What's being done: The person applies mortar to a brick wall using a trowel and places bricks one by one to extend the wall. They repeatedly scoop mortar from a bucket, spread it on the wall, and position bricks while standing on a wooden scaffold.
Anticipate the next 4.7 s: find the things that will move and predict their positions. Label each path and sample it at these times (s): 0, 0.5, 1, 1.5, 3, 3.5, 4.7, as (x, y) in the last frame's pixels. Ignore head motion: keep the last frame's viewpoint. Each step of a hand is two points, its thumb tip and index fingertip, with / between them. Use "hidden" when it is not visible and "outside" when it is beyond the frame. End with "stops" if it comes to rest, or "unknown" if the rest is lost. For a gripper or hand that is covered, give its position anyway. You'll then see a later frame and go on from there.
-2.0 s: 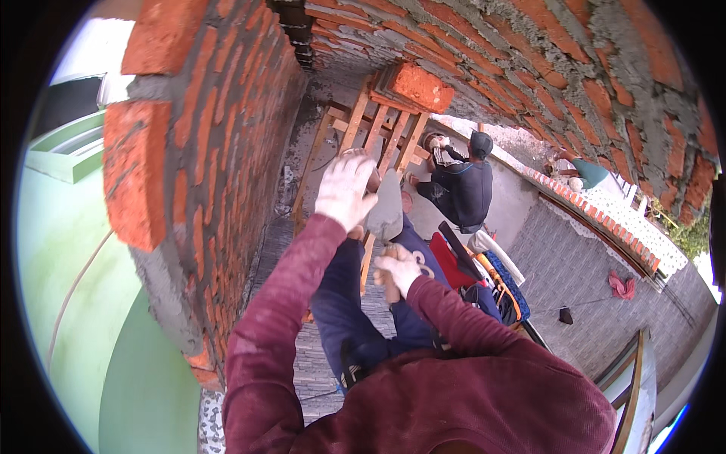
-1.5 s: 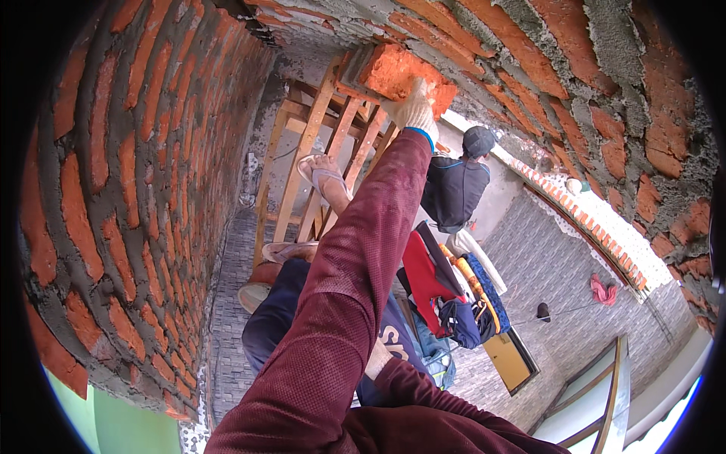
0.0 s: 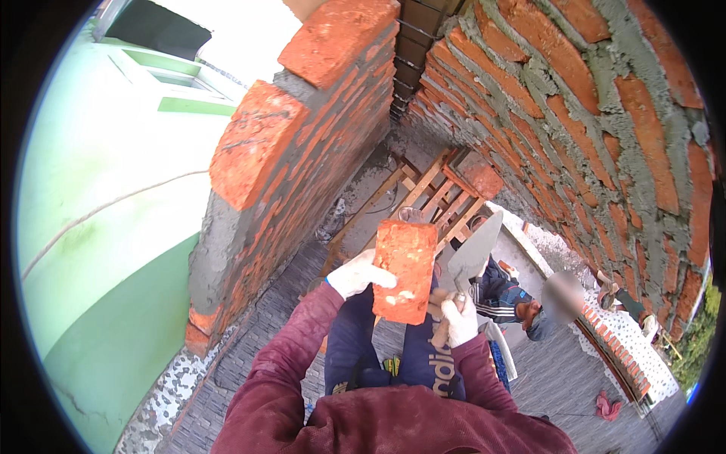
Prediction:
steel trowel with wooden handle: (474, 254) (380, 263) (371, 216) (444, 239) (175, 194) (179, 187) (272, 222)
red clay brick: (404, 271) (311, 346) (202, 283) (211, 242) (219, 227) (222, 229) (210, 247)
left hand: (392, 282)/(406, 256) (357, 362)/(297, 293) (241, 285)/(193, 237) (243, 248)/(206, 205) (242, 251)/(209, 229) (242, 248)/(207, 229) (198, 269)/(188, 252)
right hand: (439, 305)/(444, 300) (341, 338)/(358, 324) (370, 293)/(374, 274) (447, 298)/(453, 287) (187, 221)/(186, 208) (190, 231)/(188, 209) (320, 239)/(319, 218)

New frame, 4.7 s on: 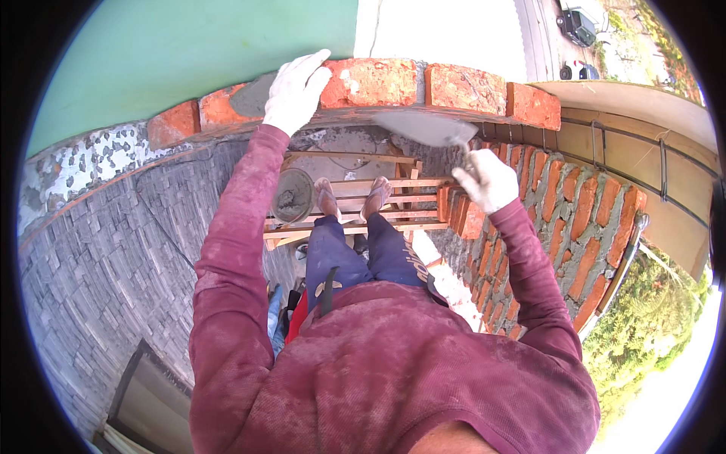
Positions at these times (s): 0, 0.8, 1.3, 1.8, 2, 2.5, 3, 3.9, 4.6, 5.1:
steel trowel with wooden handle: (431, 129) (452, 52) (456, 62) (393, 48) (403, 53) (507, 57) (536, 78) (284, 194) (306, 175) (308, 191)
left hand: (333, 80)/(333, 60) (404, 139)/(409, 100) (407, 135)/(410, 98) (404, 138)/(411, 100) (400, 137)/(408, 99) (394, 138)/(402, 100) (382, 196)/(377, 167) (302, 214)/(288, 233) (280, 206)/(291, 204) (283, 207)/(290, 203)
right hand: (456, 170)/(464, 162) (487, 80)/(494, 66) (486, 80)/(484, 70) (418, 57)/(421, 52) (412, 64)/(411, 57) (534, 66)/(535, 65) (567, 98)/(562, 89) (288, 178)/(286, 176) (318, 168)/(319, 165) (324, 195)/(325, 193)

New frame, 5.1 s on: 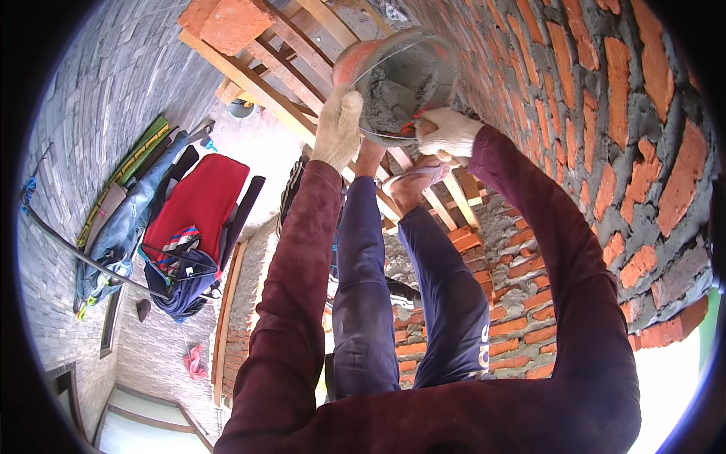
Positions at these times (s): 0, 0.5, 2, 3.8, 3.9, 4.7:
steel trowel with wooden handle: (399, 104) (383, 203) hidden outside outside hidden
mortar bucket with wire handle: (397, 86) (371, 184) (173, 311) hidden hidden hidden
left hand: (352, 95)/(355, 88) (275, 242)/(284, 205) (64, 352)/(94, 307) unknown
right hand: (417, 147)/(421, 143) (435, 280)/(424, 256) (711, 277)/(692, 254) outside outside unknown

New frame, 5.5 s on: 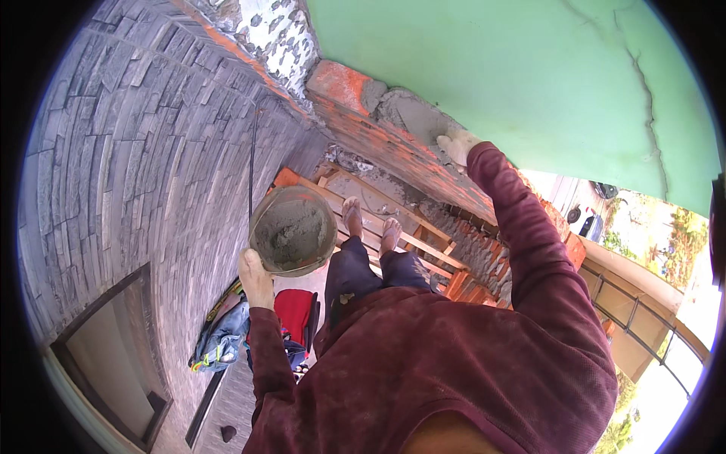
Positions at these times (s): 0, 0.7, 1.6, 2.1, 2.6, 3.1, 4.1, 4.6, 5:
steel trowel with wooden handle: (421, 120) (443, 141) (390, 195) (444, 190) (395, 235) (370, 245) (366, 88) (350, 75) (369, 82)
mortar bucket with wire handle: (293, 230) (309, 223) (360, 206) (407, 223) (411, 237) (334, 224) (278, 246) (283, 229) (281, 232)
left hand: (247, 251)/(259, 253) (259, 238)/(268, 238) (302, 193)/(309, 199) (365, 187)/(363, 192) (358, 211)/(362, 199) (263, 246)/(277, 230) (233, 277)/(250, 270) (241, 260)/(257, 261) (240, 257)/(256, 258)
right hand: (443, 144)/(451, 149) (451, 172)/(457, 171) (443, 227)/(439, 204) (479, 239)/(483, 220) (430, 274)/(425, 265) (411, 266)/(403, 260) (386, 105)/(397, 104) (368, 82)/(384, 95) (383, 94)/(397, 96)

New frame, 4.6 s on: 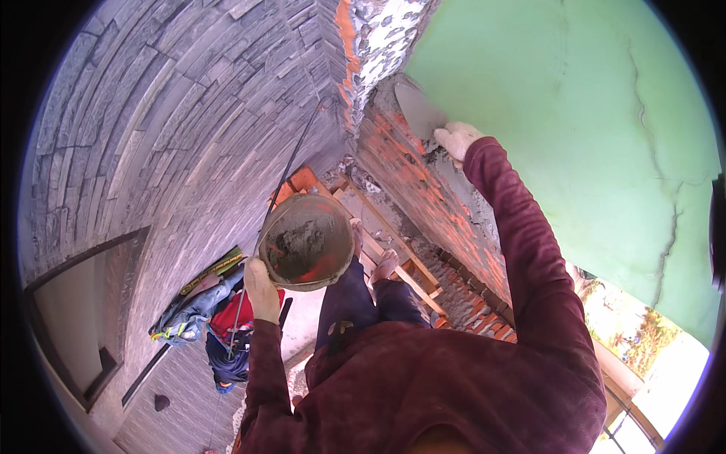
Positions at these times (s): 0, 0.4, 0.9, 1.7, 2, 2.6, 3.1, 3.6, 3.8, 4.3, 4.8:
steel trowel with wooden handle: (422, 113) (434, 125) (438, 191) (439, 223) (413, 258) (379, 284) (464, 168) (449, 155) (451, 151) (431, 137) (442, 168)
mortar bucket with wire handle: (305, 242) (303, 244) (322, 246) (423, 270) (453, 289) (379, 265) (314, 239) (296, 255) (303, 249) (307, 250) (304, 256)
left hand: (253, 260)/(268, 265) (253, 257)/(268, 262) (264, 244)/(276, 248) (412, 214)/(398, 214) (470, 243)/(453, 232) (285, 257)/(303, 243) (250, 249)/(267, 246) (240, 261)/(256, 257) (243, 257)/(258, 257) (249, 255)/(263, 257) (252, 263)/(265, 262)
right hand: (438, 128)/(446, 145) (445, 143)/(453, 149) (469, 246)/(473, 229) (479, 276)/(479, 259) (443, 300)/(440, 288) (414, 330)/(397, 313) (459, 209)/(463, 204) (464, 179)/(470, 181) (463, 172)/(467, 176) (445, 158)/(450, 160) (448, 206)/(457, 198)

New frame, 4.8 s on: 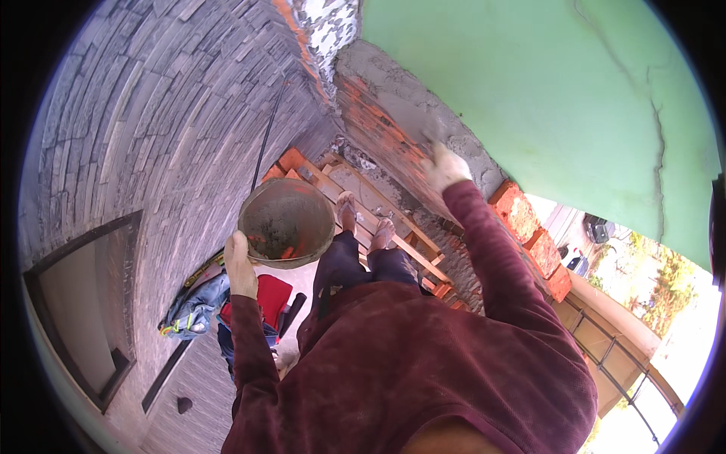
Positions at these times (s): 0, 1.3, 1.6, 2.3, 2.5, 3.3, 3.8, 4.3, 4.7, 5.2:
steel trowel with wooden handle: (413, 121) (386, 182) (368, 228) (387, 104) (385, 64) (359, 90) (429, 144) (435, 165) (457, 212) (432, 291)
mortar bucket with wire handle: (286, 222) (368, 221) (372, 228) (303, 189) (291, 201) (305, 208) (301, 203) (301, 208) (317, 202) (352, 207)
left hand: (236, 233)/(249, 233) (338, 167)/(333, 170) (346, 179)/(345, 184) (254, 193)/(266, 196) (244, 207)/(256, 208) (253, 210)/(266, 215) (260, 210)/(265, 216) (269, 209)/(266, 208) (284, 210)/(286, 200) (313, 220)/(317, 214)
right hand: (424, 158)/(433, 150) (425, 236)/(426, 221) (402, 256)/(399, 247) (408, 150)/(412, 141) (402, 104)/(411, 99) (367, 123)/(378, 123) (430, 183)/(438, 171) (433, 200)/(439, 192) (447, 245)/(450, 243) (416, 318)/(421, 314)

